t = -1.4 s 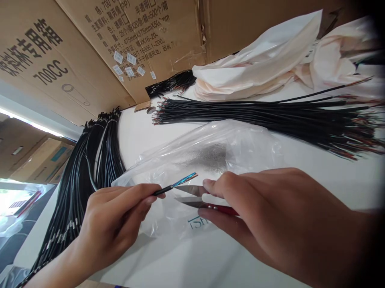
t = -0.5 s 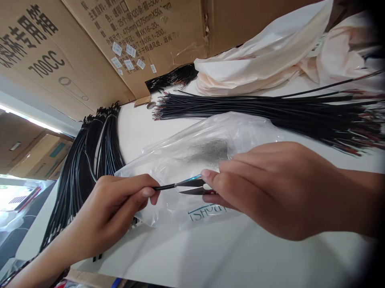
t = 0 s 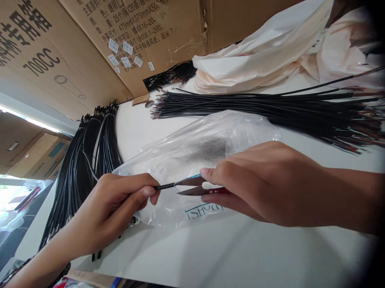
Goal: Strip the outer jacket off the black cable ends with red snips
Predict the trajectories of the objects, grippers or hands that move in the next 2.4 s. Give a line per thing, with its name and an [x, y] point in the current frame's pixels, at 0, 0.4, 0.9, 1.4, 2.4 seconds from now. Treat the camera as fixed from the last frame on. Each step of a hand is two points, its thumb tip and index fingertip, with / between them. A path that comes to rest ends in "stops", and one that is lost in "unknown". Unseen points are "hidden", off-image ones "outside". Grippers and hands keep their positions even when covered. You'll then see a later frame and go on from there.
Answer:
black cable with stripped end: [161, 187] [157, 188] [151, 200] [153, 212] [158, 229]
red snips: [205, 188] [201, 188] [197, 199] [196, 210] [199, 226]
left hand: [150, 191]/[151, 204] [147, 185]/[139, 215] [142, 194]/[132, 225] [144, 204]/[132, 232] [153, 219]/[136, 245]
right hand: [211, 182]/[212, 182] [202, 193]/[210, 181] [200, 205]/[205, 190] [203, 218]/[205, 201] [207, 224]/[205, 214]

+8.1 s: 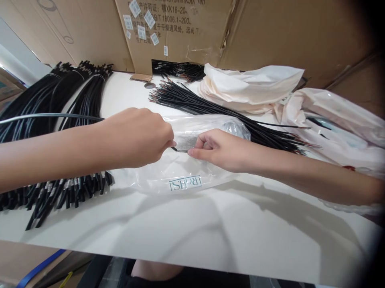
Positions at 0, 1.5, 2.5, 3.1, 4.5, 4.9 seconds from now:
black cable with stripped end: [174, 148] [174, 153] [178, 142] [175, 139] [172, 149] [156, 149]
red snips: [186, 151] [186, 156] [189, 143] [187, 142] [187, 153] [195, 148]
left hand: [161, 142]/[149, 151] [166, 143]/[149, 155] [164, 142]/[159, 149] [153, 135]/[157, 140] [151, 132]/[147, 144] [142, 149]/[141, 149]
right hand: [188, 152]/[199, 158] [185, 154]/[200, 162] [188, 144]/[202, 151] [190, 143]/[205, 150] [184, 147]/[193, 166] [192, 145]/[200, 168]

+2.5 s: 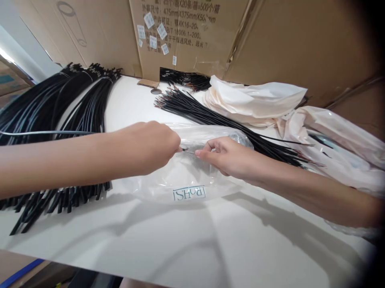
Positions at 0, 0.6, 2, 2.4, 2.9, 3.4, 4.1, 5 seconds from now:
black cable with stripped end: [182, 150] [180, 147] [176, 156] [161, 156] [149, 163] [135, 176] [136, 180] [142, 181]
red snips: [193, 152] [192, 151] [192, 163] [201, 159] [204, 159] [198, 180] [188, 200] [187, 197]
left hand: [168, 149]/[162, 155] [157, 141]/[161, 146] [156, 138]/[151, 150] [147, 156]/[145, 155] [138, 165]/[138, 173] [127, 175]/[133, 181] [132, 182]/[135, 187] [132, 182]/[133, 189]
right hand: [192, 153]/[207, 161] [195, 152]/[209, 161] [189, 156]/[197, 177] [198, 155]/[205, 180] [202, 161]/[212, 169] [197, 182]/[207, 186] [191, 196]/[189, 184] [207, 186]/[197, 185]

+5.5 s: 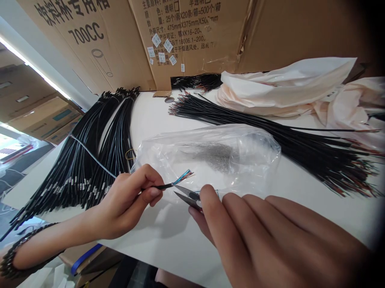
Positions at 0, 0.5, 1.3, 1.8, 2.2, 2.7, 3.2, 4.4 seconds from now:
red snips: [197, 201] [199, 193] [198, 193] [198, 194] [210, 192] [213, 192] [212, 191] [208, 192]
right hand: [209, 209]/[205, 189] [206, 195]/[206, 185] [206, 196]/[207, 186] [206, 195]/[205, 186] [197, 197]/[203, 194] [200, 204]/[210, 208] [202, 199]/[215, 198] [200, 197]/[207, 192]

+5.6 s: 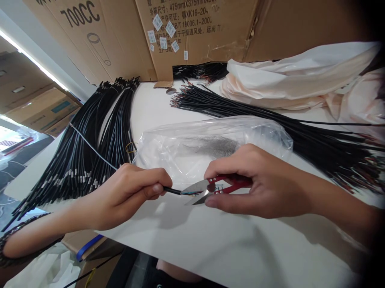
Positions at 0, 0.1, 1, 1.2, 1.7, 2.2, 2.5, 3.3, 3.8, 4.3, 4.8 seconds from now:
black cable with stripped end: [170, 190] [169, 191] [172, 188] [171, 187] [173, 191] [176, 197] [178, 204] [177, 201] [169, 202] [163, 204] [178, 171]
red snips: [217, 186] [216, 186] [226, 181] [219, 191] [219, 189] [220, 199] [221, 200] [217, 192] [210, 195] [206, 196] [226, 131]
left hand: [161, 184]/[163, 198] [160, 185]/[164, 196] [160, 185]/[164, 191] [159, 184]/[163, 190] [159, 186]/[165, 192] [160, 190]/[170, 198] [160, 196]/[174, 205] [159, 192]/[169, 202] [147, 192]/[162, 202] [144, 191]/[165, 201] [152, 163]/[166, 172]
right hand: [203, 201]/[213, 194] [204, 203]/[212, 198] [211, 197]/[215, 179] [207, 198]/[217, 183] [209, 195]/[217, 183] [214, 204]/[219, 190] [215, 212]/[217, 197] [206, 211]/[210, 191] [197, 214]/[202, 191] [194, 225]/[198, 203] [226, 126]/[230, 153]

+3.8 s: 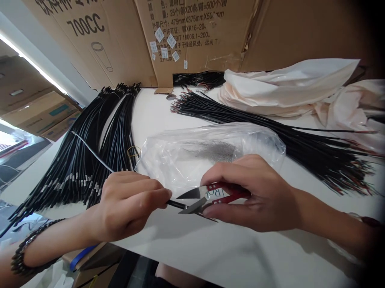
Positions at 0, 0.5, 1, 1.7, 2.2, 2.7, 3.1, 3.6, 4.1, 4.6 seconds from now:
black cable with stripped end: [174, 203] [170, 205] [181, 174] [164, 94] [171, 95] [173, 96] [175, 96] [183, 101] [157, 95] [184, 153]
red snips: [212, 196] [208, 198] [226, 138] [230, 166] [219, 160] [214, 160] [213, 162] [211, 155] [237, 154] [240, 126]
left hand: [153, 194]/[167, 203] [151, 193]/[171, 202] [158, 167]/[171, 175] [198, 143]/[183, 161] [194, 142]/[185, 154] [195, 143]/[187, 158] [204, 146]/[186, 158] [195, 139]/[189, 153] [184, 132]/[177, 144] [170, 153]/[177, 155]
right hand: [200, 214]/[204, 193] [198, 224]/[201, 204] [226, 135]/[230, 158] [218, 161]/[243, 177] [211, 160]/[241, 167] [207, 162]/[232, 170] [207, 162]/[235, 169] [204, 157]/[223, 161] [222, 162]/[244, 168] [221, 136]/[229, 134]

